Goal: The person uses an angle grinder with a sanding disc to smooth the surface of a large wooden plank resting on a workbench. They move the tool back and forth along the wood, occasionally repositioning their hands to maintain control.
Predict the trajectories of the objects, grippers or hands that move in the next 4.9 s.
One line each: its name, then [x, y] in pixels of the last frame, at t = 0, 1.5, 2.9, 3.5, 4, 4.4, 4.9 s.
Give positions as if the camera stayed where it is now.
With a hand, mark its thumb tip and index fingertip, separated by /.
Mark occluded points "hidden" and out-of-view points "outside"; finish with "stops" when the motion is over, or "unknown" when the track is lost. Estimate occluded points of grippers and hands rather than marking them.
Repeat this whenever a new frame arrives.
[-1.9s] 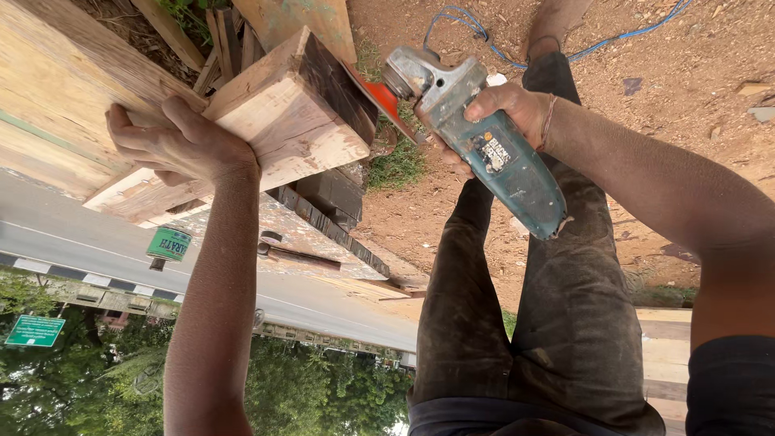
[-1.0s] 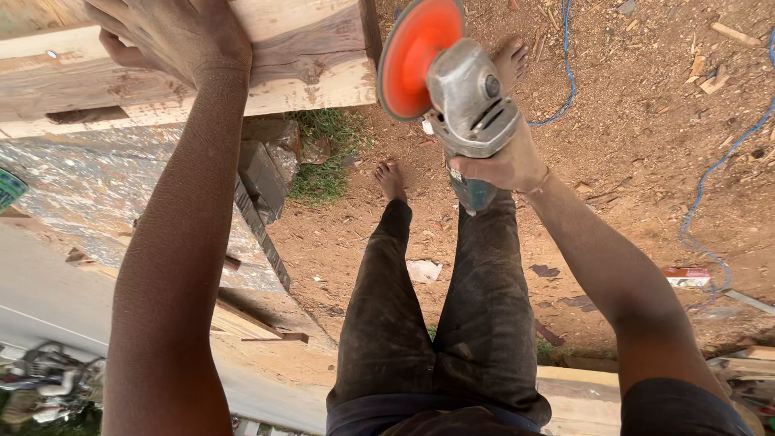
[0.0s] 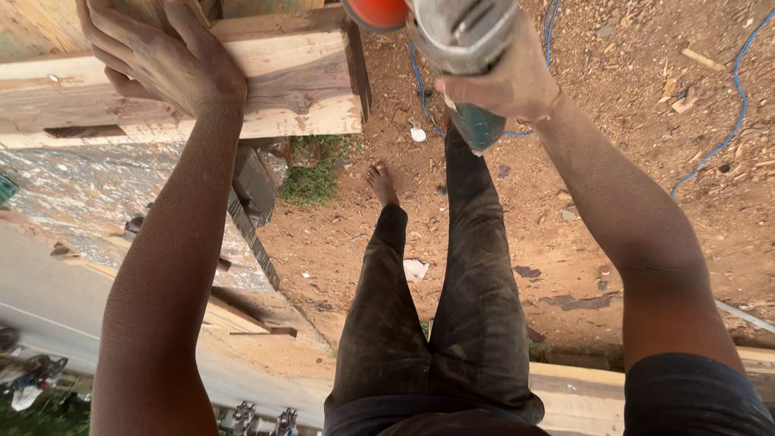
teal angle grinder with orange sanding disc: [458, 46] [466, 69] [478, 86] [474, 177] [593, 130] [535, 38] outside
left hand: [162, 2]/outside [178, 3]/outside [183, 17]/[101, 5] outside outside/[199, 6] [275, 58]/[220, 53] [315, 113]/[275, 122]
right hand: [444, 99]/[450, 34] [448, 49]/[450, 38] [484, 61]/[442, 89] [480, 158]/[451, 174] [605, 141]/[565, 104] [542, 82]/[526, 14] outside

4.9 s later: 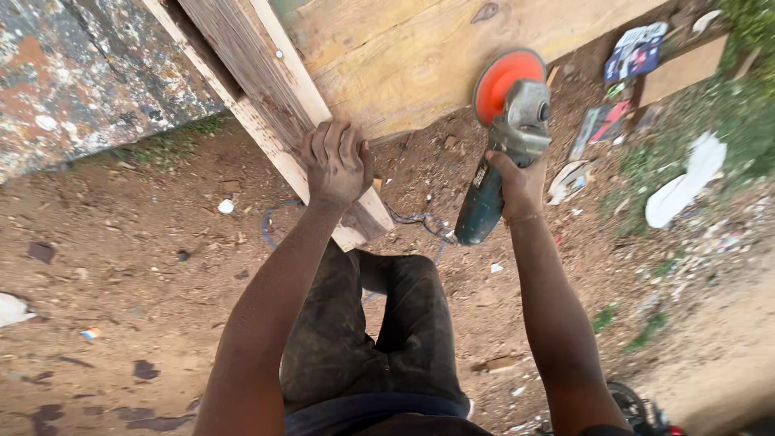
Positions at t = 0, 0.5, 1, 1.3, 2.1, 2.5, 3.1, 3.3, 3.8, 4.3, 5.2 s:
teal angle grinder with orange sanding disc: [504, 150] [396, 93] [386, 88] [293, 62] [307, 103] [249, 6] [263, 50] [262, 23] [159, 109] outside [291, 75]
left hand: [364, 147]/[354, 127] [426, 206]/[381, 150] [401, 179]/[367, 137] [341, 156]/[309, 121] [351, 179]/[319, 151] [301, 86]/[258, 44] [327, 138]/[287, 111] [322, 116]/[283, 92] [234, 134]/[216, 124] [404, 92]/[363, 53] [369, 142]/[339, 118]
right hand: [489, 155]/[502, 136] [377, 111]/[390, 100] [379, 95]/[362, 102] [285, 86]/[290, 86] [287, 125]/[287, 119] outside/[239, 3] [244, 65]/[251, 64] [249, 29]/[246, 38] [137, 120]/[159, 114] [347, 4]/[349, 7] [272, 95]/[279, 93]

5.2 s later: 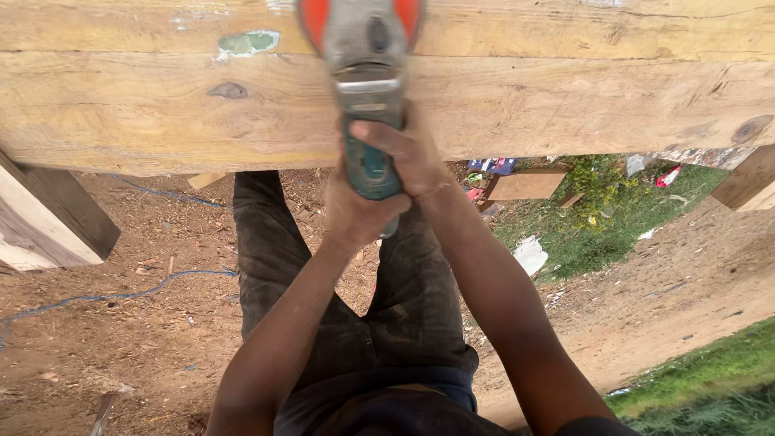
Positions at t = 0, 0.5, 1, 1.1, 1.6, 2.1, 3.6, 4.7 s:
teal angle grinder with orange sanding disc: [368, 103] [590, 91] [537, 110] [519, 115] [508, 154] [365, 94] outside [54, 43]
left hand: [411, 199]/[377, 154] [565, 186]/[532, 139] [528, 203]/[491, 152] [519, 204]/[482, 150] [482, 242]/[452, 199] [386, 193]/[352, 146] [174, 60]/[172, 40] [160, 132]/[144, 102]
right hand: [362, 129]/[350, 116] [603, 90]/[562, 89] [544, 130]/[513, 114] [527, 140]/[496, 125] [514, 185]/[482, 163] [353, 125]/[342, 111] outside outside/[52, 57]

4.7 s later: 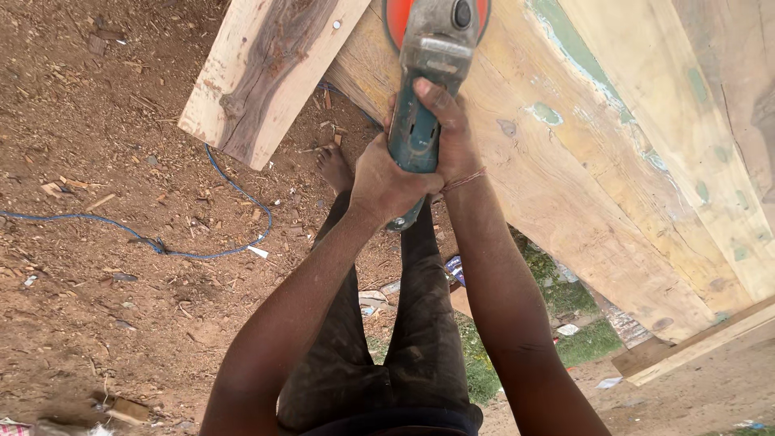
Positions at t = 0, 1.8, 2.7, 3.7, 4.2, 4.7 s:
teal angle grinder with orange sanding disc: [427, 85] outside outside outside outside [613, 27]
left hand: [441, 180]/[416, 142] [536, 28]/outside [531, 13]/outside [514, 98]/[496, 72] [574, 85]/[567, 66] [602, 99]/[589, 64]
right hand: [427, 81]/[406, 86] outside outside outside outside [689, 7]/[621, 19]

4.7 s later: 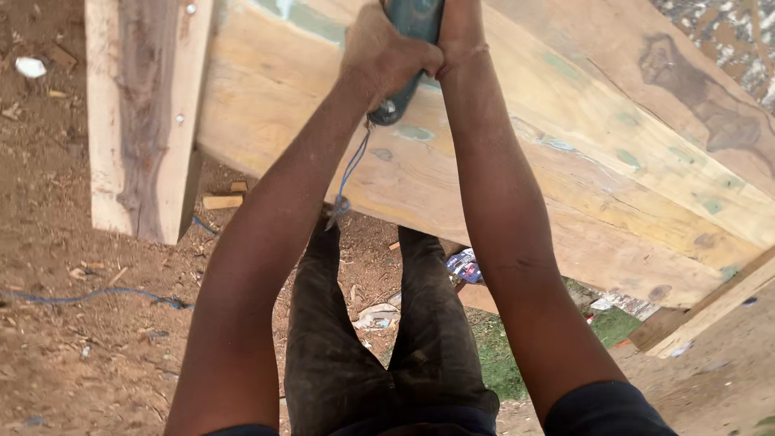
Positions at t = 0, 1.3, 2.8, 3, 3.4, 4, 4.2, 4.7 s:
teal angle grinder with orange sanding disc: [414, 17] [502, 116] [569, 143] [528, 145] [573, 218] [605, 199] [550, 167] [340, 163]
left hand: [433, 82]/[416, 54] [496, 197]/[475, 154] [547, 214]/[518, 171] [527, 224]/[494, 181] [545, 283]/[516, 236] [572, 266]/[550, 210] [525, 240]/[493, 190] [377, 228]/[351, 197]
right hand: outside/[423, 7] [508, 109]/[478, 114] [587, 141]/[551, 138] [533, 160]/[508, 153] [582, 230]/[553, 211] [619, 202]/[581, 192] [558, 176]/[520, 167] [331, 174]/[321, 163]

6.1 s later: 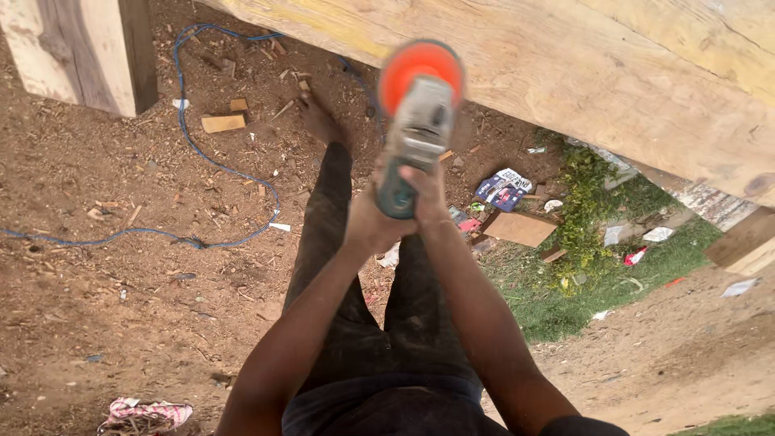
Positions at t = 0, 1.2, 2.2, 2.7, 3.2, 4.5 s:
teal angle grinder with orange sanding disc: [414, 139] [495, 118] [414, 122] [510, 167] [524, 136] [574, 122]
left hand: [422, 223]/[395, 185] [487, 206]/[462, 163] [428, 213]/[408, 171] [492, 246]/[467, 193] [510, 193]/[481, 144] [543, 197]/[521, 142]
right hand: [407, 173]/[394, 150] [493, 139]/[471, 123] [411, 149]/[393, 127] [506, 191]/[491, 166] [558, 128]/[523, 111] [588, 118]/[550, 108]

